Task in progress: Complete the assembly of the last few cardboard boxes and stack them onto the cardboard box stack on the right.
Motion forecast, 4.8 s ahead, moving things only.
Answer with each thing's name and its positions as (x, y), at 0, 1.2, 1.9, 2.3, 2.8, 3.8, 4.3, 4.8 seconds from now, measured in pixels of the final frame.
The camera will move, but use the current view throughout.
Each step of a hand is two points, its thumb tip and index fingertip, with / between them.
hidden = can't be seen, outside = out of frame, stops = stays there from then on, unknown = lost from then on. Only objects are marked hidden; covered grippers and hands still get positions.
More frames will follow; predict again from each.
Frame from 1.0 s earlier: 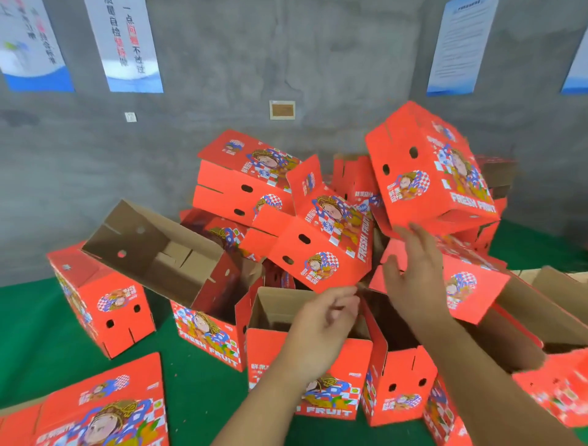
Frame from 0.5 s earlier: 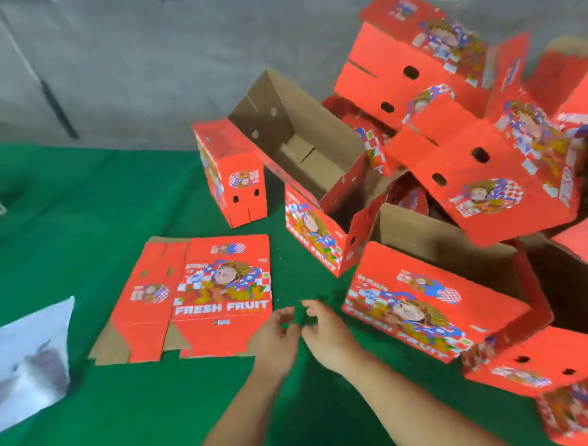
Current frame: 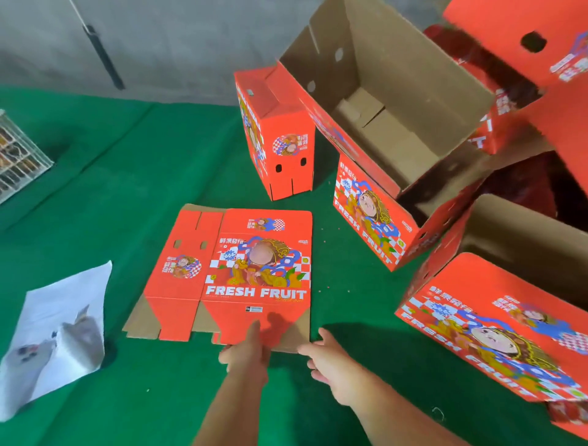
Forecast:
red Fresh Fruit cardboard box: (234, 276) (305, 318) (322, 345) (326, 344) (330, 324) (368, 362) (449, 439) (438, 398)
left hand: (256, 320)/(242, 344) (230, 377)/(232, 364) (235, 401)/(238, 385) outside/(306, 380) (314, 435)/(306, 381) (177, 290)/(198, 269) unknown
right hand: (299, 347)/(317, 327) (436, 341)/(431, 306) (480, 364)/(459, 357) (471, 344)/(451, 343) (473, 324)/(456, 308) outside outside outside

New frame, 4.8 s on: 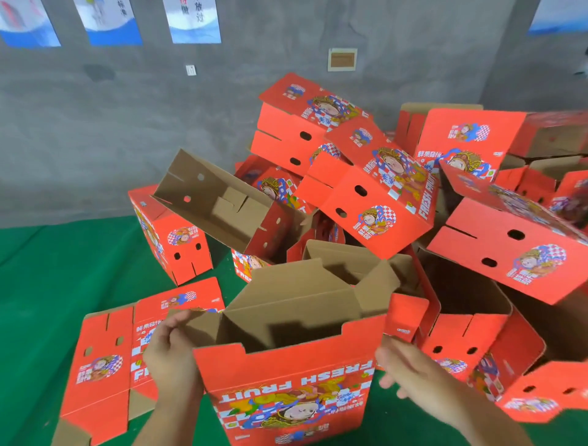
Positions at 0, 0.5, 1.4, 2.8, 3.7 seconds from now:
red Fresh Fruit cardboard box: (289, 363) (296, 367) (296, 359) (263, 422) (343, 344)
left hand: (177, 330)/(191, 311) (222, 338)/(220, 307) (269, 300)/(253, 270) (179, 411)/(205, 398) (283, 367)/(284, 361)
right hand: (376, 338)/(356, 341) (357, 346)/(356, 293) (335, 340)/(337, 320) (329, 348)/(325, 329) (371, 392)/(382, 376)

